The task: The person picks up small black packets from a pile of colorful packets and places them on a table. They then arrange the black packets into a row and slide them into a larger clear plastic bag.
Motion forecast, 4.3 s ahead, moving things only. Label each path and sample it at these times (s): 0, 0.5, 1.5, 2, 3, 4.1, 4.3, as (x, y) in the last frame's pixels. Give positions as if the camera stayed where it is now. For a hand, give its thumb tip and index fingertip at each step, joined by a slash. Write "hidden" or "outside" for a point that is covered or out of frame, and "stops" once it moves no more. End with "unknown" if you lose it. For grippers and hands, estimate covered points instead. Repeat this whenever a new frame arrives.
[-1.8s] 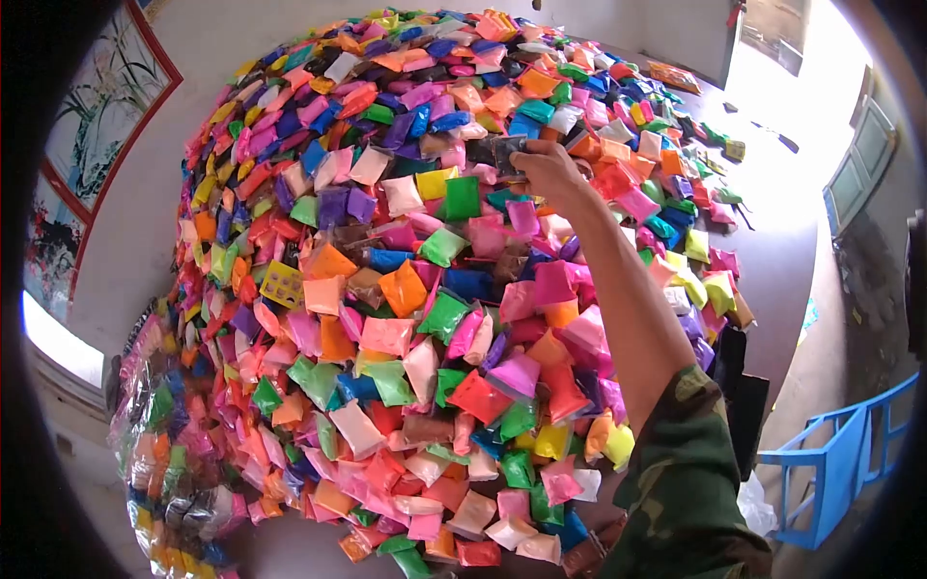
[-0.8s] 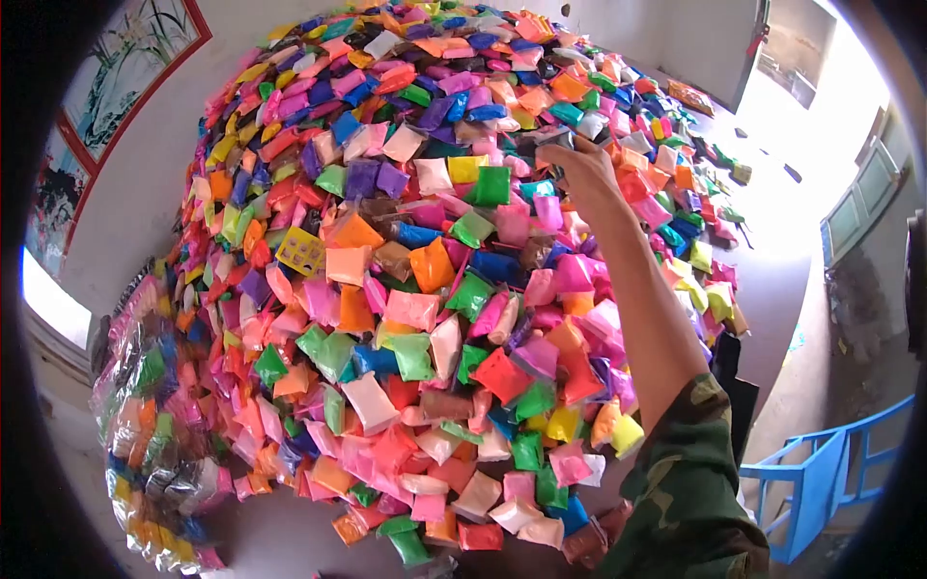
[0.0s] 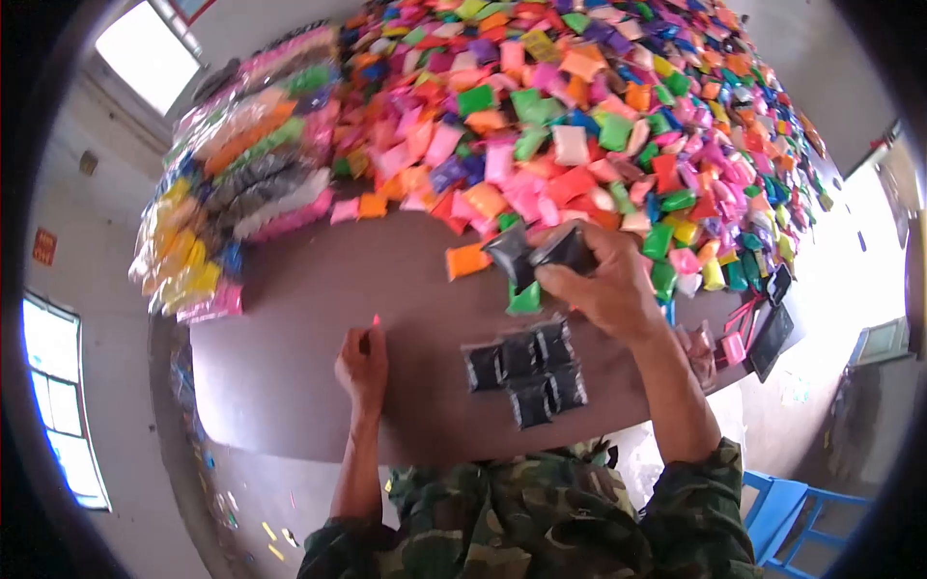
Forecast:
small black packet: (565, 253) (384, 374) (401, 401) (404, 412) (403, 415) stops
small black packet: (511, 255) (365, 364) stops
small pink plastic tool: (377, 321) (307, 361) (324, 372) (325, 374) (328, 373) (328, 375) (333, 388)
left hand: (375, 324)/(370, 340) (307, 367)/(315, 379) (323, 377)/(323, 386) (324, 381)/(324, 387) (329, 380)/(326, 386) (327, 379)/(325, 385) (334, 396)/(331, 400)
right hand: (542, 273)/(535, 246) (377, 386)/(380, 352) (413, 433)/(401, 397) (408, 455)/(403, 416) (400, 465)/(402, 416) (411, 465)/(408, 422) (411, 462)/(408, 422)

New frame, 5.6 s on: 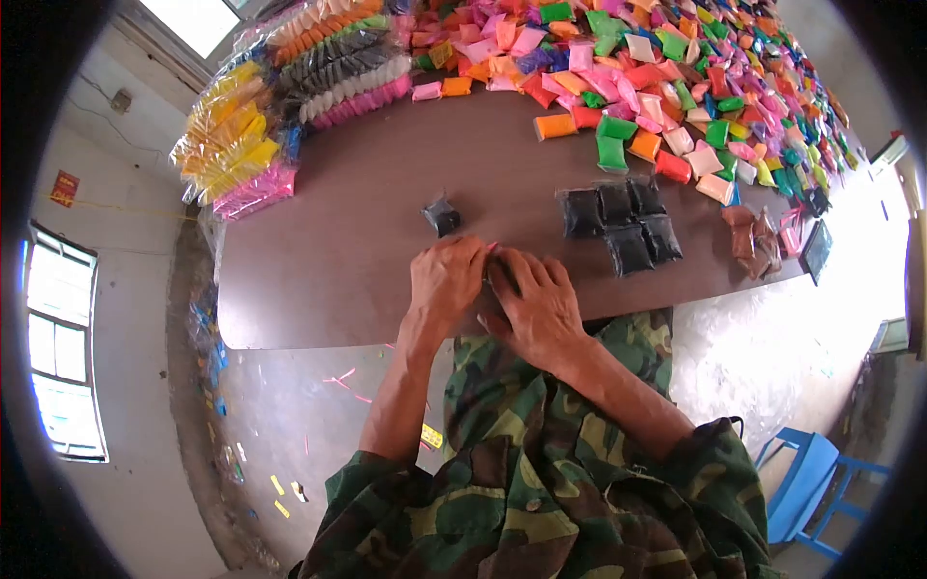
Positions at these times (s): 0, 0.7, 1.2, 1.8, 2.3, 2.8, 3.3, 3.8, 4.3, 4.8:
small pink plastic tool: (491, 248) (495, 250) (488, 262) (479, 277) (488, 281) (492, 284) (487, 262) (471, 276) (459, 281) (474, 283)
left hand: (481, 253)/(477, 252) (486, 251)/(477, 255) (474, 265)/(466, 268) (468, 278)/(462, 279) (478, 286)/(471, 287) (481, 285)/(474, 285) (476, 268)/(469, 268) (466, 285)/(460, 286) (456, 289)/(453, 289) (467, 293)/(460, 294)
right hand: (490, 309)/(496, 267) (489, 316)/(497, 268) (491, 315)/(498, 264) (495, 315)/(497, 274) (505, 315)/(510, 274) (509, 312)/(513, 283) (513, 311)/(512, 282) (511, 315)/(512, 287) (507, 314)/(505, 283) (507, 315)/(504, 280)

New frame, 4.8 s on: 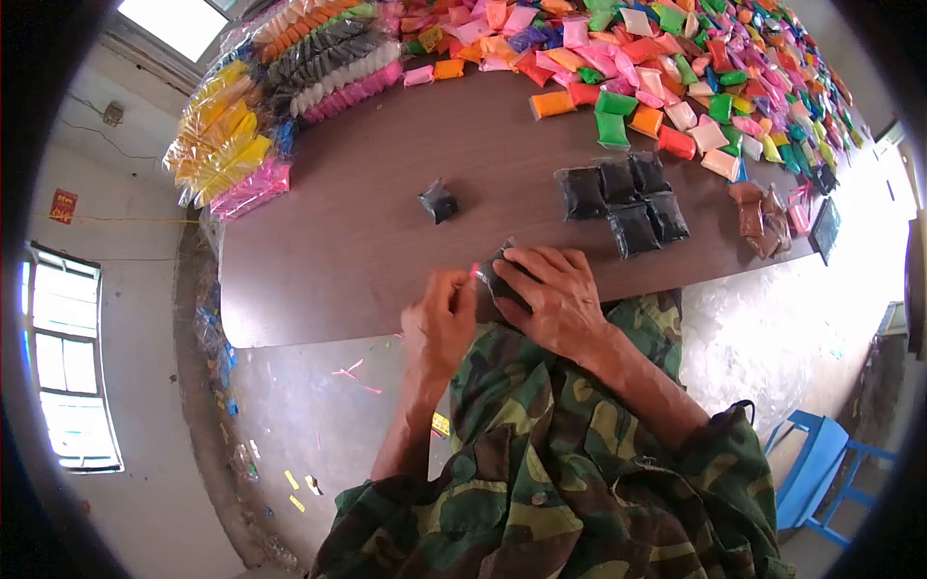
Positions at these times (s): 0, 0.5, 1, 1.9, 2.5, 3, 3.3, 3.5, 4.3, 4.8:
small black packet: (497, 269) (494, 270) (486, 266) (487, 263) (501, 268) (520, 263) (522, 257) (561, 246) (588, 232) (591, 241)
small pink plastic tool: (474, 269) (478, 285) (484, 276) (465, 267) (493, 261) (438, 256) stops
left hand: (466, 281)/(460, 282) (470, 291)/(462, 292) (477, 286)/(470, 288) (459, 275)/(453, 280) (483, 262)/(471, 266) (435, 265)/(428, 268) stops
right hand: (509, 301)/(504, 266) (513, 294)/(504, 264) (504, 293)/(502, 260) (501, 290)/(502, 261) (510, 289)/(506, 272) (546, 268)/(534, 253) (523, 290)/(516, 267) (561, 283)/(556, 259) (594, 272)/(588, 249) (487, 254)/(479, 230)

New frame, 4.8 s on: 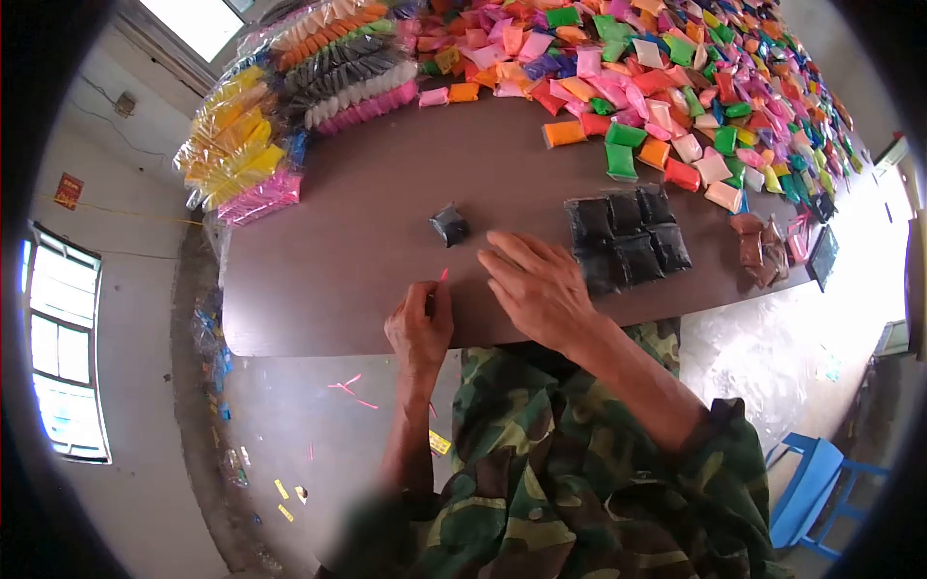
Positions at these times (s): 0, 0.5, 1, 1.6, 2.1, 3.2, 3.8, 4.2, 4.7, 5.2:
small black packet: (449, 224) (447, 225) (497, 286) (498, 285) (497, 282) (494, 283) (496, 292) stops
small pink plastic tool: (443, 276) (434, 275) (438, 275) (441, 274) (443, 275) (443, 274) (484, 285) (487, 283) (502, 274) (496, 255)
left hand: (441, 287)/(434, 286) (434, 283)/(428, 288) (437, 283)/(430, 286) (440, 283)/(433, 285) (441, 283)/(434, 288) (440, 286)/(434, 287) (468, 288)/(466, 288) (476, 287)/(472, 282) (490, 276)/(484, 274) (493, 261)/(485, 262)
right hand: (499, 280)/(492, 256) (458, 252)/(448, 229) (508, 337)/(499, 296) (501, 349)/(502, 293) (495, 337)/(497, 291) (491, 333)/(495, 289) (497, 326)/(498, 290) (501, 327)/(499, 290) (503, 329)/(498, 290) (507, 333)/(500, 292)

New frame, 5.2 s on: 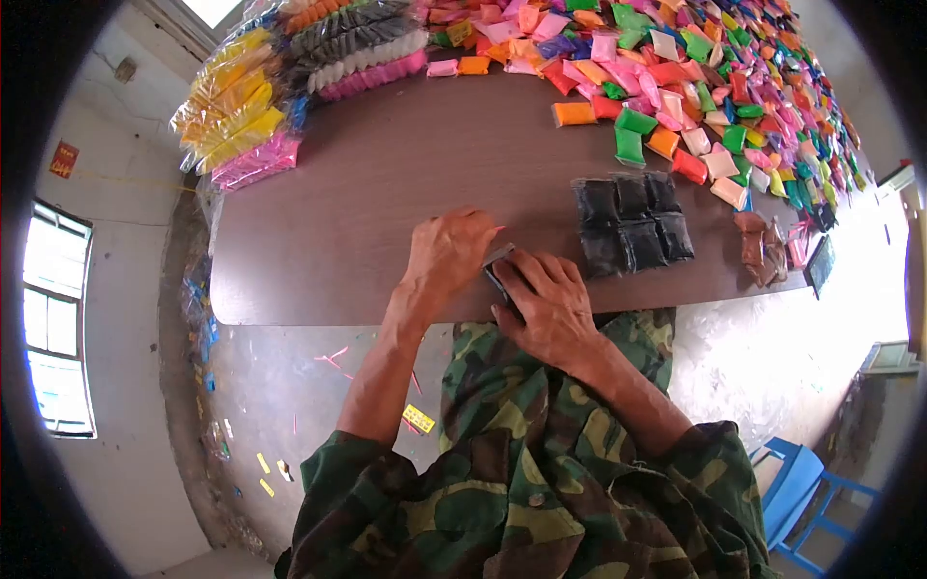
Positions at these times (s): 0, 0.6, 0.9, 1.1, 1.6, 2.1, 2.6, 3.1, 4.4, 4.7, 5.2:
small black packet: (501, 272) (499, 272) (500, 273) (504, 270) (492, 277) (485, 281) stops
small pink plastic tool: (498, 229) (485, 235) (469, 252) (460, 259) (451, 273) (462, 260) (466, 262) (469, 276) (460, 276) (443, 268) (448, 270)
left hand: (495, 234)/(486, 235) (479, 241)/(468, 242) (460, 257)/(451, 260) (447, 263)/(440, 268) (445, 286)/(440, 285) (455, 272)/(452, 269) (463, 277)/(457, 275) (467, 288)/(461, 285) (456, 291)/(454, 293) (445, 281)/(442, 286) (443, 282)/(440, 285)
right hand: (505, 310)/(501, 266) (505, 311)/(503, 265) (506, 314)/(506, 270) (502, 315)/(506, 269) (497, 331)/(489, 275) (499, 327)/(492, 271) (498, 317)/(495, 265) (499, 315)/(497, 263) (502, 301)/(496, 264) stops

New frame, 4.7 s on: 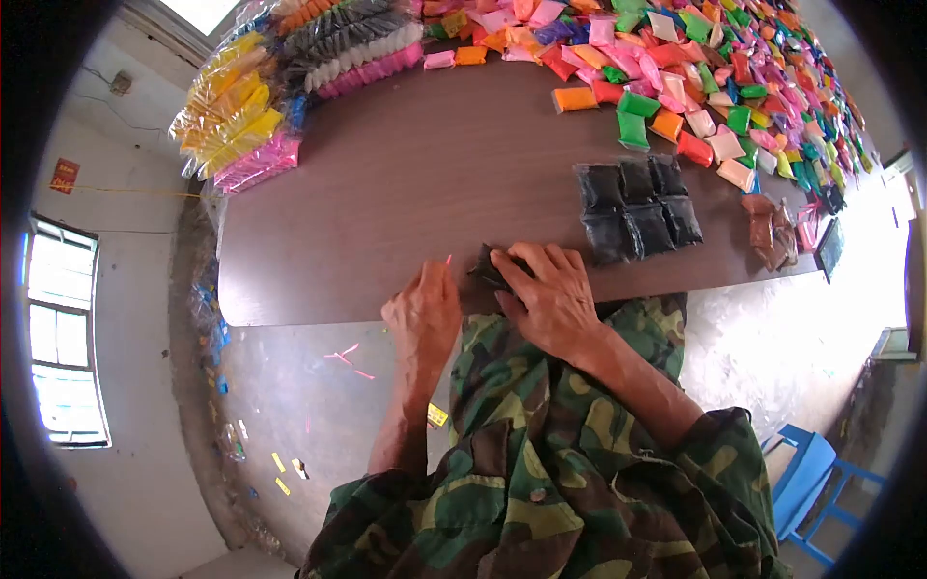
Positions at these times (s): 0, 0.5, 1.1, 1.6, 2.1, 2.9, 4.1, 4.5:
small black packet: (488, 266) (488, 269) (499, 280) (503, 279) (503, 280) (513, 255) (514, 260) (506, 267)
small pink plastic tool: (448, 261) (452, 263) (436, 266) (422, 231) (487, 267) (468, 259) (494, 260) (483, 264)
left hand: (449, 273)/(447, 279) (447, 274)/(445, 278) (432, 274)/(426, 278) (415, 239)/(410, 240) (475, 273)/(470, 272) (461, 270)/(455, 271) (483, 269)/(477, 267) (477, 274)/(476, 272)
right hand: (507, 296)/(500, 256) (507, 296)/(498, 259) (524, 303)/(508, 268) (518, 321)/(508, 279) (525, 314)/(512, 282) (514, 266)/(519, 249) (513, 269)/(532, 254) (514, 273)/(522, 244)

